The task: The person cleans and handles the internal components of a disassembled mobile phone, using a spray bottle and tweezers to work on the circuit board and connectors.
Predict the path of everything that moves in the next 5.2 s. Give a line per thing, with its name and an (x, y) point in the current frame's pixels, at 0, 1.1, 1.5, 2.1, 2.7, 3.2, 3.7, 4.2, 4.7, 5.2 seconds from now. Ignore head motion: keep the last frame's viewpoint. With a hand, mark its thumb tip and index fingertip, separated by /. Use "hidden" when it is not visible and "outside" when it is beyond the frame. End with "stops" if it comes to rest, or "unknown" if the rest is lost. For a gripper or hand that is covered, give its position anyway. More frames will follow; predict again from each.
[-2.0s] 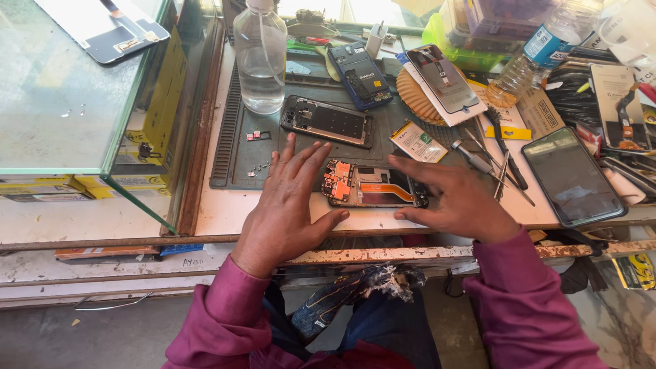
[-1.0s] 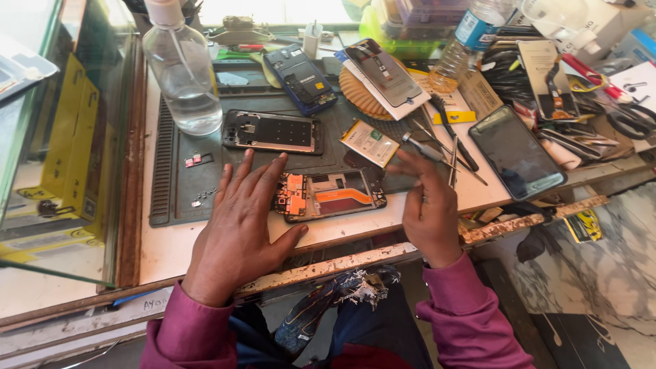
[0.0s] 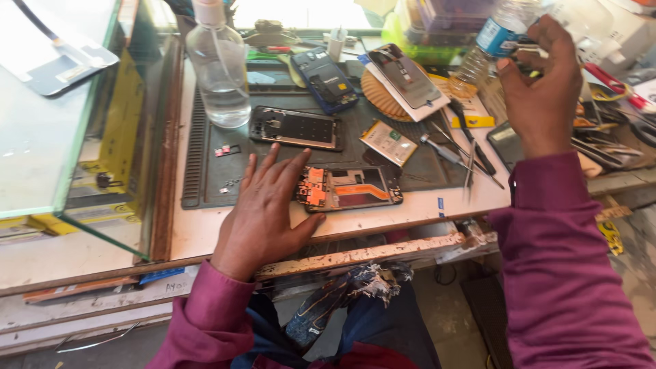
clear spray bottle: (219, 70) (236, 41) (400, 254) (402, 296) (386, 283) (386, 285) (387, 283) (396, 288) (394, 285) (386, 286)
open phone chassis with orange circuit board: (350, 188) (337, 190) (340, 193) stops
left hand: (320, 217)/(303, 148) (306, 220)/(300, 148) (312, 225)/(299, 140) (312, 226)/(297, 136) (315, 225)/(295, 133) (315, 226)/(294, 135) (312, 225)/(294, 135) (315, 224)/(292, 134) stops
right hand: (503, 67)/(542, 17) (224, 34)/(262, 2) (388, 259)/(415, 136) (415, 273)/(366, 183) (343, 272)/(325, 193) (341, 273)/(328, 198) (345, 273)/(328, 194) (356, 277)/(339, 197) (354, 272)/(344, 192) (349, 274)/(337, 190)

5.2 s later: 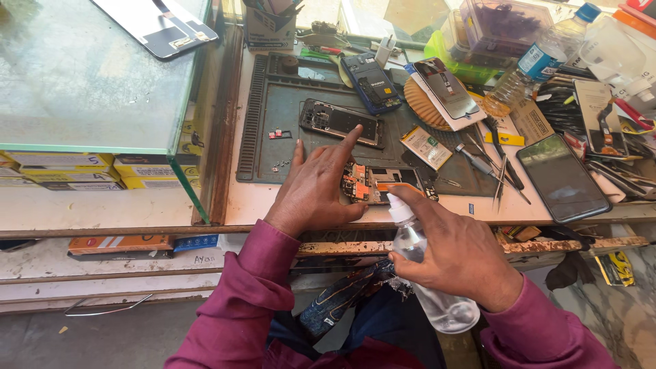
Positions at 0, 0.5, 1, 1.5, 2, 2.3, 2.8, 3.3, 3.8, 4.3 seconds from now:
clear spray bottle: (429, 273) (429, 272) (496, 219) (583, 104) (371, 35) (286, 27) (289, 63) stops
left hand: (362, 211)/(353, 122) (361, 210)/(353, 121) (360, 209)/(353, 119) (357, 211)/(360, 127) (354, 209)/(360, 135) (356, 211)/(361, 135) (357, 211)/(361, 136) (359, 216)/(362, 141) stops
right hand: (394, 258)/(394, 179) (388, 258)/(382, 186) (474, 211)/(545, 133) (569, 114)/(644, 62) (348, 43)/outside (261, 40)/outside (292, 73)/outside (485, 163)/(481, 156) (454, 188)/(458, 185) (455, 186)/(456, 182)

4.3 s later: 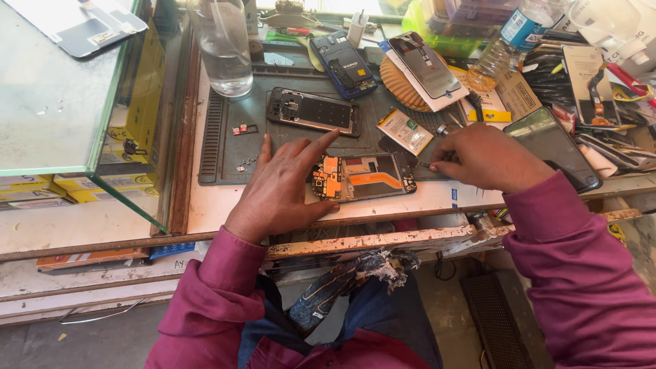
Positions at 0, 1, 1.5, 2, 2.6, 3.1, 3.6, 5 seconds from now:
open phone chassis with orange circuit board: (363, 176) (353, 178) stops
small thin metal blade: (428, 167) (355, 180) (351, 187) (350, 187) (351, 184) (350, 187) (350, 185) (339, 182)
left hand: (333, 209)/(333, 126) (331, 211)/(330, 130) (328, 208)/(331, 126) (330, 205)/(329, 125) (331, 204)/(324, 116) (331, 205)/(325, 118) (331, 205)/(325, 119) (327, 205)/(317, 112)
right hand: (437, 168)/(439, 163) (366, 176)/(362, 168) (362, 185)/(358, 177) (358, 182)/(354, 174) (357, 179)/(355, 174) (356, 182)/(354, 175) (356, 181)/(353, 175) (350, 180)/(341, 173)

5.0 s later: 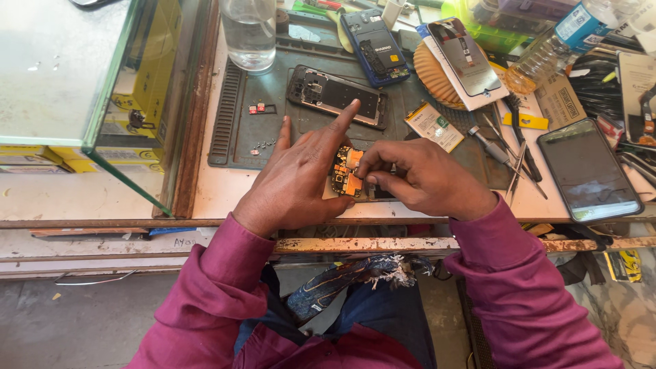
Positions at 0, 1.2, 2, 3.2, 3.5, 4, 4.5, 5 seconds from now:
open phone chassis with orange circuit board: (373, 175) (377, 176) (365, 174) (364, 174) (359, 174) (357, 172) (378, 178) (382, 178)
small thin metal blade: (362, 179) (369, 170) hidden hidden hidden hidden (418, 181) (387, 199)
left hand: (344, 202)/(349, 98) (348, 203)/(351, 99) (346, 201)/(347, 99) (346, 201)/(348, 98) (345, 201)/(346, 96) (341, 202)/(344, 98) (347, 201)/(351, 103) (347, 202)/(360, 119)
right hand: (375, 178)/(365, 169) (382, 172)/(375, 163) (375, 199)/(369, 193) (385, 205)/(365, 189) (380, 205)/(365, 189) (375, 205)/(360, 191) (416, 188)/(403, 172) (409, 197)/(410, 186)

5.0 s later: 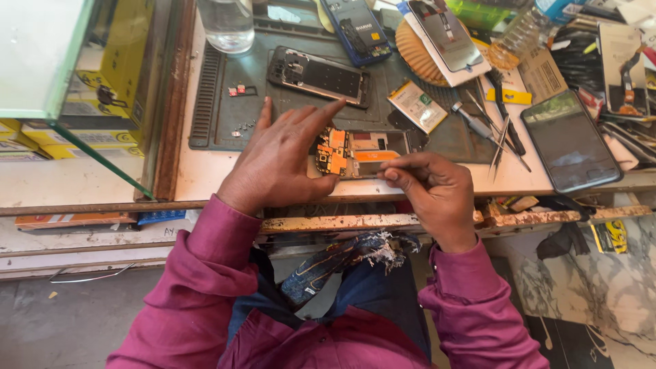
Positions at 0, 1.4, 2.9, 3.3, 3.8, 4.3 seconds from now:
small thin metal blade: (371, 175) (356, 177) stops
right hand: (392, 172)/(392, 162) (380, 179)/(380, 175) (379, 184)/(381, 178) (379, 173)/(383, 168) (377, 172)/(377, 168) (375, 175)/(376, 169)

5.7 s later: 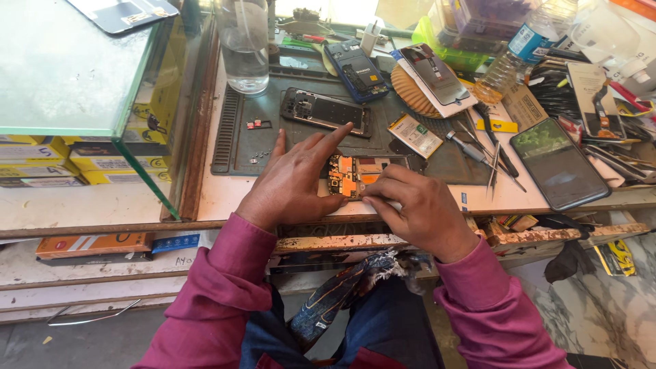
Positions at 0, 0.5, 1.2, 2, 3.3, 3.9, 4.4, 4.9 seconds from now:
small thin metal blade: (356, 199) (355, 197) (374, 182) (415, 185) (443, 170) (449, 176) stops
right hand: (367, 200)/(368, 193) (364, 196)/(369, 192) (378, 187)/(378, 185) (418, 171)/(415, 167) (447, 170)/(447, 166) (459, 169)/(453, 162) (475, 165)/(461, 139) (493, 157)/(501, 157)

